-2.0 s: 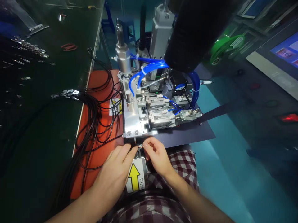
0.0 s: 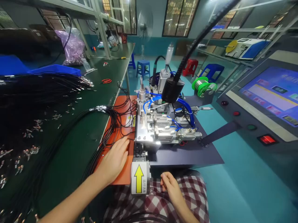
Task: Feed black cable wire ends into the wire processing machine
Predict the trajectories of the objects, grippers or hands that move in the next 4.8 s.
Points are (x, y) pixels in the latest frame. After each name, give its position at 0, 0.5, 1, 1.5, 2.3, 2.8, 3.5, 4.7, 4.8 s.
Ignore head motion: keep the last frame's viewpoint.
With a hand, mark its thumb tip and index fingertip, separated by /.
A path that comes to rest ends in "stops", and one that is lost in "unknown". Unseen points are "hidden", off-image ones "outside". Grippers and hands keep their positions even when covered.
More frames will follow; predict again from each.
black cable with stripped wire ends: hidden hidden (120, 171) (141, 176) (146, 163) stops
left hand: (126, 154)/(129, 143) (106, 172)/(115, 173) (106, 166)/(121, 165) (128, 177)/(139, 173) (144, 165)/(146, 156) (143, 164)/(147, 156) (148, 160)/(147, 162) (148, 160)/(146, 167) (148, 160)/(146, 167)
right hand: (163, 174)/(161, 180) (169, 178)/(167, 184) unknown

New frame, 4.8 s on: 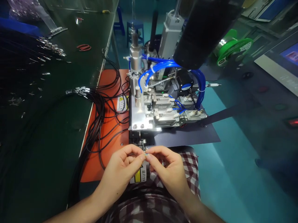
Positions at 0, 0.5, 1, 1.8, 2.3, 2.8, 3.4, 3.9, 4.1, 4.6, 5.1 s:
black cable with stripped wire ends: (143, 155) (141, 151) (143, 141) stops
left hand: (146, 154)/(144, 160) (140, 155)/(141, 151) (131, 148)/(143, 141) (134, 148)/(142, 141) stops
right hand: (147, 155)/(145, 154) (151, 147)/(151, 152) (147, 140)/(149, 144) (148, 139)/(149, 142) (149, 139)/(149, 143) (148, 140)/(149, 143) (148, 140)/(149, 144) (148, 139)/(149, 144) (148, 139)/(149, 143) (148, 139)/(149, 142) (146, 144)/(147, 148)

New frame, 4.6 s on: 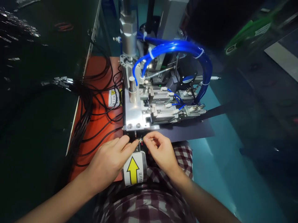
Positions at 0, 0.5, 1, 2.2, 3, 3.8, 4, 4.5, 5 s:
black cable with stripped wire ends: (140, 141) (137, 142) (138, 142) (138, 141) (139, 143) (136, 149) (136, 149) (142, 149) (132, 149)
left hand: (129, 149)/(138, 141) (130, 150)/(137, 143) (130, 150)/(136, 142) (128, 150)/(136, 142) (120, 158)/(134, 142) (118, 157)/(126, 144) (118, 158)/(125, 144) (128, 154)/(138, 143) (112, 168)/(114, 149)
right hand: (144, 138)/(145, 140) (142, 144)/(143, 147) (146, 141)/(146, 144) (143, 136)/(143, 140) (142, 136)/(144, 141) stops

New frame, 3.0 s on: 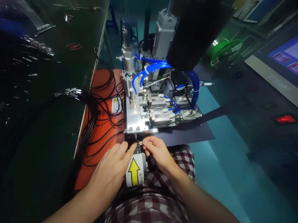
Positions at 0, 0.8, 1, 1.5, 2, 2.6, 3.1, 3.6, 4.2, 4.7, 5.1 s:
black cable with stripped wire ends: (139, 144) (136, 149) (137, 149) (142, 149) (133, 149) (107, 143) (107, 143) (107, 143) (107, 143) (107, 143) hidden
black cable with stripped wire ends: hidden hidden hidden hidden hidden hidden hidden hidden hidden (114, 183) (139, 183)
left hand: (123, 159)/(136, 145) (121, 158)/(128, 147) (121, 159)/(128, 147) (130, 155)/(139, 146) (116, 169)/(118, 151) (113, 167)/(116, 149) (113, 164)/(116, 147) (113, 160)/(115, 144) (83, 197)/(102, 182) (89, 176)/(107, 169) (111, 185)/(126, 177)
right hand: (143, 139)/(144, 144) (143, 140)/(144, 145) (143, 140)/(144, 145) (142, 141)/(144, 146) (142, 141)/(143, 145) (156, 141)/(152, 147) (160, 148)/(156, 153) (160, 151)/(157, 155) (169, 158)/(165, 158) (160, 165)/(159, 161) (152, 192)/(153, 173)

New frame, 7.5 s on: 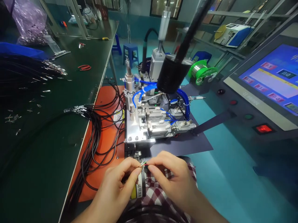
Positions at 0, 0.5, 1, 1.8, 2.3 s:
left hand: (142, 171)/(142, 174) (142, 168)/(141, 173) (141, 173)/(142, 166) (142, 169)/(139, 169) (144, 171)/(142, 177)
right hand: (151, 168)/(148, 170) (150, 169)/(147, 165) (142, 170)/(144, 176) (144, 174)/(146, 182) (146, 167)/(145, 171)

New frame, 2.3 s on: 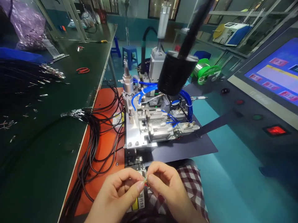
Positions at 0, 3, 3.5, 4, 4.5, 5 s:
black cable with stripped wire ends: (144, 180) hidden hidden (147, 178) (143, 178) (140, 163)

